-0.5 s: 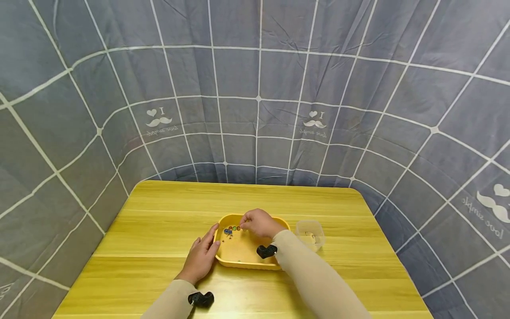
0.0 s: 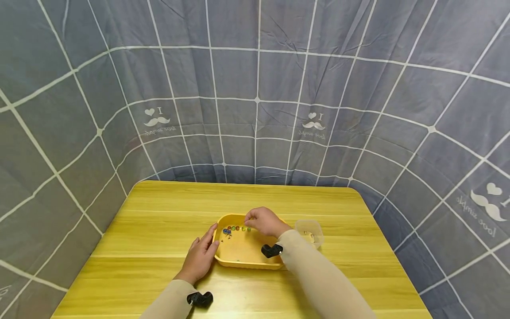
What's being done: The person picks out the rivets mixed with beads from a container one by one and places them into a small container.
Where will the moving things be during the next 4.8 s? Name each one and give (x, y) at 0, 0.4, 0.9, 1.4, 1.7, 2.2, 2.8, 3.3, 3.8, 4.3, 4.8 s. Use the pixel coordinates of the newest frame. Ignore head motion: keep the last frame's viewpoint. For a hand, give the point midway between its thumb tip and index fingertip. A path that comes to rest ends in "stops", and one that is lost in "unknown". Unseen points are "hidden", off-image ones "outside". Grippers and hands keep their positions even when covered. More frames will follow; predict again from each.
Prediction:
small metal rivet: (245, 224) (249, 220) (256, 215) (262, 212) (267, 211) (275, 210) (277, 212) (282, 214) (284, 217) (286, 219) (284, 223)
right hand: (242, 225) (246, 221) (254, 216) (260, 212) (264, 211) (273, 210) (275, 213) (280, 215) (282, 217) (283, 219) (282, 224)

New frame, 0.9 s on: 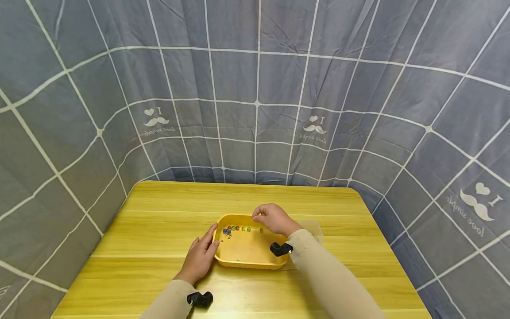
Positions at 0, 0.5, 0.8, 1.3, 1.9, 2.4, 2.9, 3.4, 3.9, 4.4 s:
small metal rivet: (253, 219) (259, 216) (264, 215) (272, 214) (274, 217) (279, 219) (281, 221) (283, 223) (281, 228) (283, 229)
right hand: (250, 220) (257, 216) (261, 215) (270, 215) (272, 217) (277, 220) (279, 222) (281, 224) (279, 229) (280, 230)

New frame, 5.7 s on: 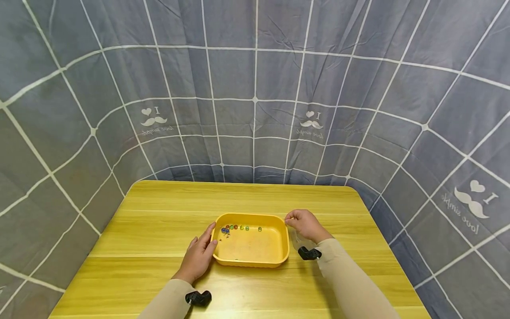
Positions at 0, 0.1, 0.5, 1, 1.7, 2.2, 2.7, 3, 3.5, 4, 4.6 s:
small metal rivet: (285, 222) (285, 222) (285, 225) (289, 225) (307, 221) (311, 223) hidden hidden hidden hidden hidden
right hand: (283, 223) (283, 224) (283, 225) (287, 226) (305, 221) (308, 223) (297, 219) (277, 218) (239, 223) (225, 231) (221, 237)

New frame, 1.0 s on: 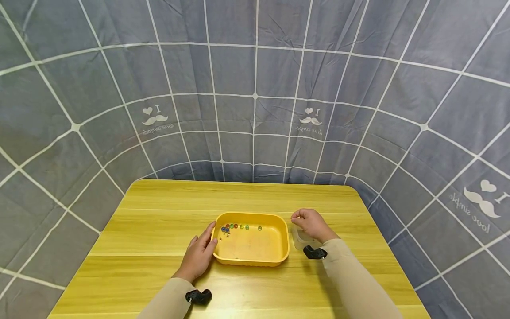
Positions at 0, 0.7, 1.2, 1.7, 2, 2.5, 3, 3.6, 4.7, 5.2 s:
small metal rivet: (292, 220) (309, 215) (313, 218) hidden hidden hidden hidden hidden hidden hidden
right hand: (290, 221) (307, 215) (310, 218) (299, 213) (279, 213) (242, 219) (228, 227) (224, 233) stops

